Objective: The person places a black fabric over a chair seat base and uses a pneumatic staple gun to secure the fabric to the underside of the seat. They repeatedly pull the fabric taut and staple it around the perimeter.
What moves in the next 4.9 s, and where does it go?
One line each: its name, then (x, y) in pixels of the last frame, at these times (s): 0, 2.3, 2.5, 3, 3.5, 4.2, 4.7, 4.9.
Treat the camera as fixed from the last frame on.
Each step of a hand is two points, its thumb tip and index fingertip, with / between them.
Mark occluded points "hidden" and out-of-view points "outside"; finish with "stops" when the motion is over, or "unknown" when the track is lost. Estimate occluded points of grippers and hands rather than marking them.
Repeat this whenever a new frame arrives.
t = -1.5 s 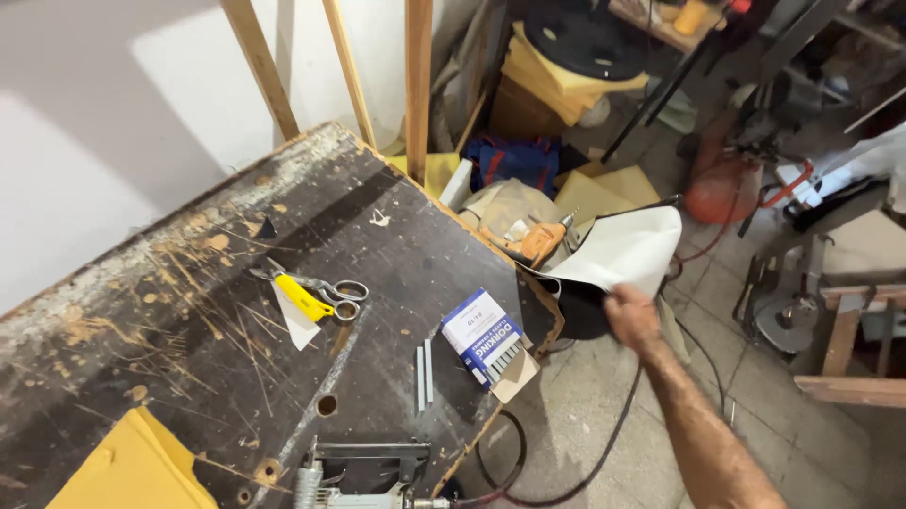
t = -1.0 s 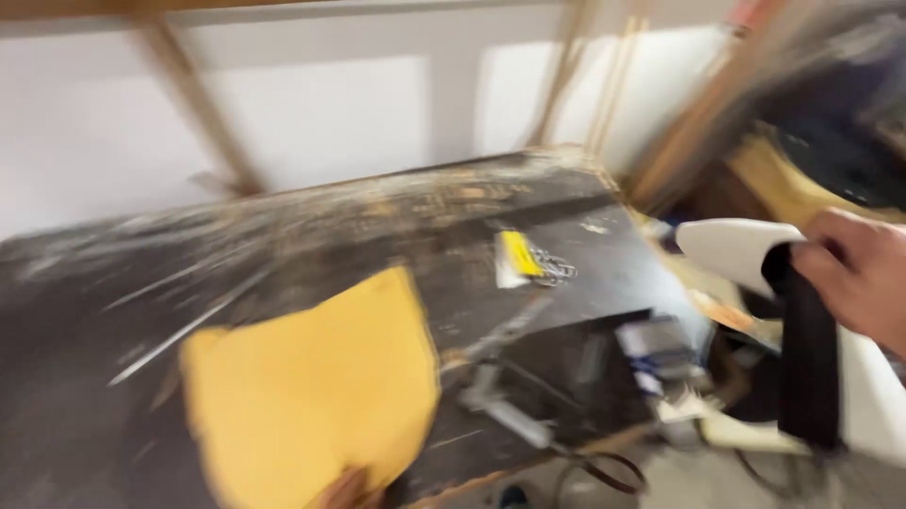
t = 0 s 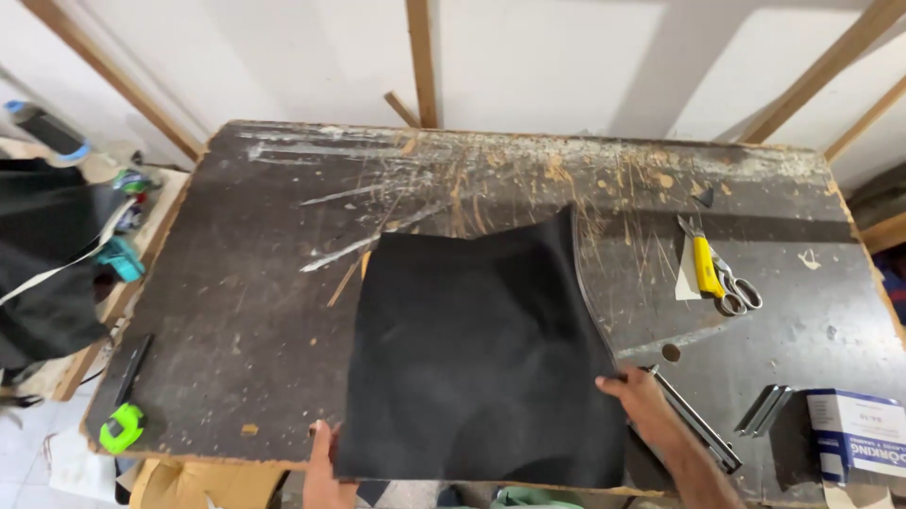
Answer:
black fabric sheet with white backing: (478, 353) (469, 337) (471, 336) (476, 338) (471, 329) (486, 410) (533, 241) (531, 245)
wooden seat base with yellow foam: hidden hidden hidden hidden hidden (461, 303) (461, 336) (459, 332)
right hand: (597, 378)/(602, 383) (591, 397)/(620, 375) (498, 362)/(500, 334) (524, 292)/(580, 276) (532, 287)/(552, 300) (585, 340)/(575, 316) (568, 391)/(580, 368) (540, 367)/(566, 347)

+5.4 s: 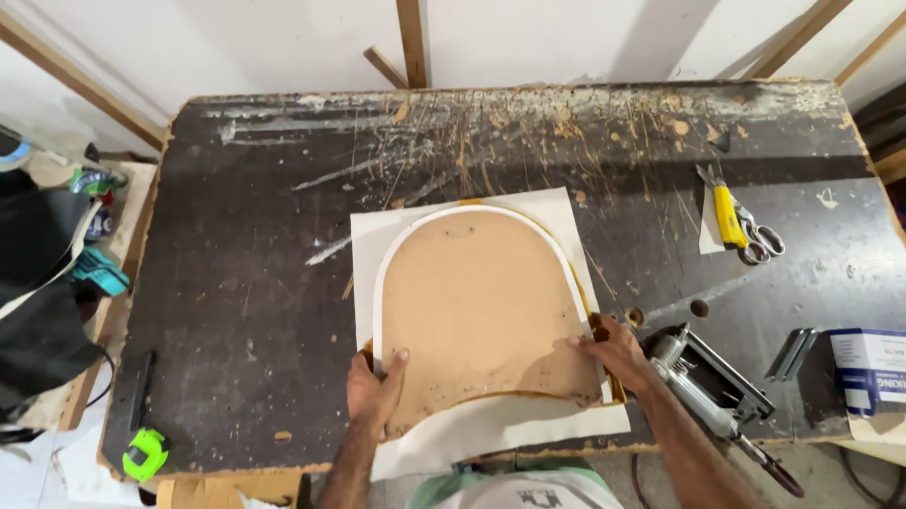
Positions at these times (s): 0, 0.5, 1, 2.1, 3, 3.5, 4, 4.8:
black fabric sheet with white backing: (545, 212) (557, 202) (550, 210) (552, 202) (552, 202) (552, 202) (552, 203) (539, 185)
wooden seat base with yellow foam: (478, 311) (485, 321) (485, 321) (493, 320) (482, 309) (485, 319) (487, 327) (487, 327)
left hand: (407, 351)/(368, 351) (464, 246)/(456, 223) (462, 226)/(449, 193) (463, 236)/(451, 209) (405, 323)/(380, 331) (412, 335)/(378, 334) (470, 227)/(461, 200) (462, 235)/(457, 198)
right hand: (576, 338)/(591, 315) (502, 202)/(501, 202) (482, 210)/(478, 210) (491, 230)/(502, 198) (572, 306)/(593, 309) (572, 312)/(595, 315) (478, 207)/(481, 201) (480, 221)/(480, 225)

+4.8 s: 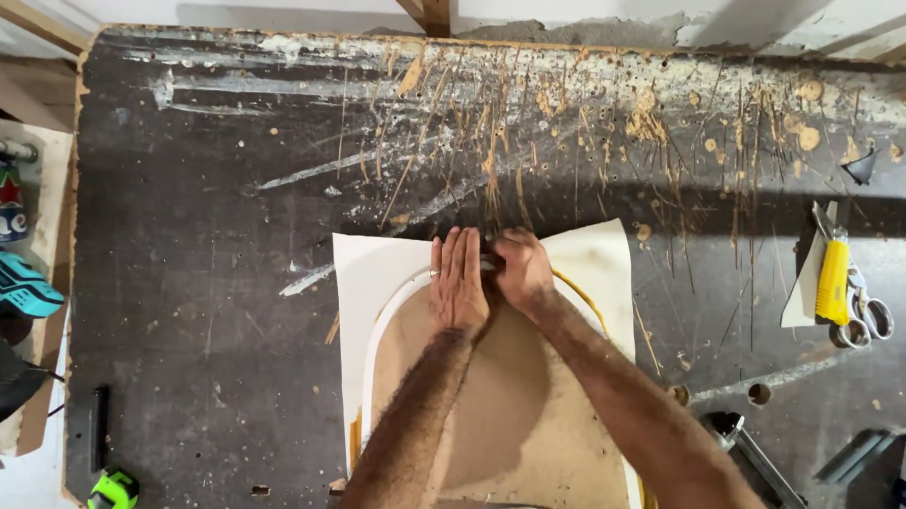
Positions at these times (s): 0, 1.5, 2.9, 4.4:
black fabric sheet with white backing: (592, 257) (604, 278) (576, 298) (611, 285)
pneumatic staple gun: (750, 455) (780, 405) (554, 233) (735, 385)
left hand: (474, 275)/(473, 232) (484, 283)/(484, 239) (488, 297)/(465, 243) (482, 288)/(486, 276)
right hand: (500, 256)/(499, 264) (780, 443)/(808, 427) (528, 247)/(566, 230) (724, 378)/(761, 352)

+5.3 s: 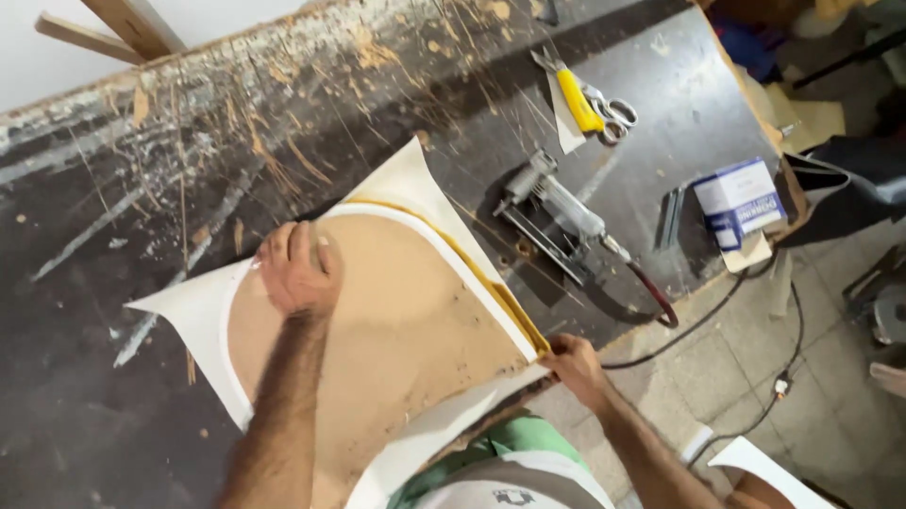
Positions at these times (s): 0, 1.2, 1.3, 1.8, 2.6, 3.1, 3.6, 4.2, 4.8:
black fabric sheet with white backing: (403, 181) (420, 182) (420, 176) (414, 180) (421, 178) (434, 179) (439, 178) stops
pneumatic staple gun: (555, 219) (555, 219) (555, 219) (555, 219) (555, 219) (555, 219) (555, 219) (581, 242) (593, 401)
left hand: (327, 243)/(310, 229) (504, 348)/(465, 306) (511, 345)/(466, 302) (506, 340)/(460, 299) (511, 339)/(466, 301) (546, 359)/(470, 301) (534, 378)/(468, 302) (525, 385)/(468, 304) (535, 381)/(468, 302)
right hand: (538, 358)/(544, 354) (529, 380)/(537, 389) (526, 381)/(532, 386) (521, 368)/(535, 385) (518, 388)/(537, 396) (510, 393)/(521, 396) (520, 403)/(521, 400) (577, 265)/(587, 234) (590, 373)/(582, 380)

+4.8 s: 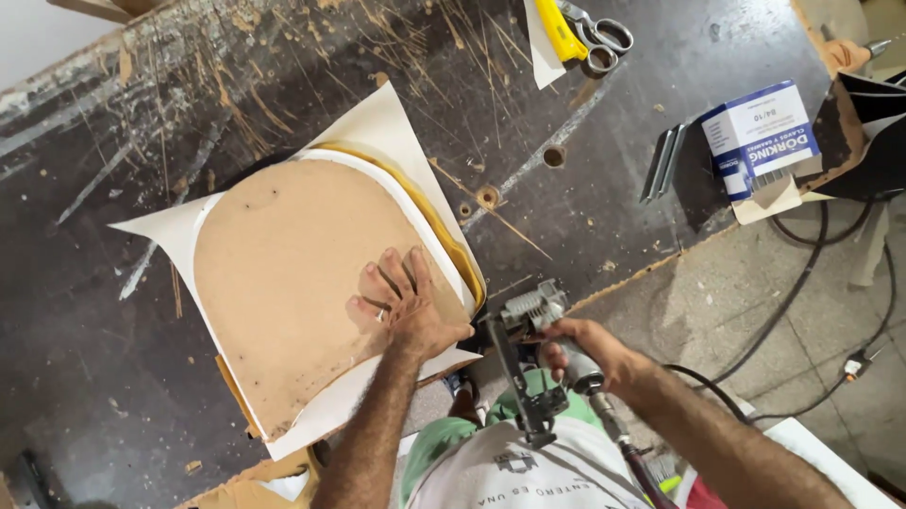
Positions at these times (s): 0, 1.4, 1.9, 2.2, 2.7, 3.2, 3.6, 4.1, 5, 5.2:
black fabric sheet with white backing: (375, 120) (380, 120) (376, 124) (375, 122) (89, 169) (80, 211) (93, 216) (140, 223) (130, 205) (129, 206)
wooden seat base with yellow foam: (320, 280) (320, 280) (320, 280) (322, 275) (234, 249) (232, 244) (279, 251) stops
pneumatic staple gun: (541, 356) (523, 341) (561, 222) (572, 228) stops
left hand: (476, 332)/(411, 251) (477, 334)/(413, 252) (472, 338)/(411, 252) (414, 323)/(376, 269) (334, 348)/(286, 327) (404, 292)/(379, 244) (408, 292)/(381, 270) (439, 281)/(408, 269) (449, 281)/(442, 251) (442, 274)/(438, 252)
right hand: (546, 329)/(539, 335) (530, 313)/(527, 321) (568, 223)/(583, 202) (480, 317)/(485, 311) (407, 192)/(407, 202) (429, 279)/(431, 280) (427, 274)/(405, 277) (466, 278)/(440, 290) (433, 318)/(442, 334) (442, 324)/(451, 346)

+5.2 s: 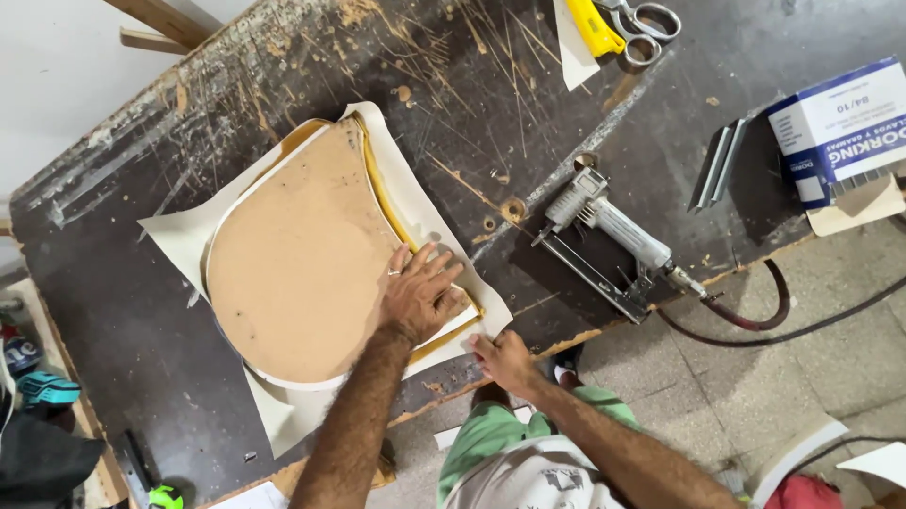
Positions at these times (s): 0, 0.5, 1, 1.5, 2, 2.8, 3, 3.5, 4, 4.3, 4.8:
black fabric sheet with white backing: (180, 236) (190, 242) (170, 252) (176, 251) (168, 251) (175, 262) (168, 262) stops
pneumatic staple gun: (604, 243) (604, 243) (604, 243) (604, 243) (620, 268) (547, 341) (541, 331) (542, 331) (535, 336) (531, 335) (608, 279)
left hand: (464, 292)/(463, 267) (471, 290)/(471, 261) (447, 335)/(462, 271) (462, 320)/(467, 276) (467, 321)/(466, 275) (473, 323)/(470, 273) (468, 321)/(469, 273) (467, 322)/(469, 274) (455, 329)/(465, 273) stops
right hand: (470, 339)/(478, 362) (468, 319)/(476, 342) (475, 312)/(472, 325) (532, 275)/(534, 278) (619, 288)/(626, 285) (570, 378)/(521, 357) (565, 369)/(517, 347) (567, 366)/(519, 331) (559, 369)/(513, 333) (556, 370)/(508, 334) (613, 317)/(586, 276)

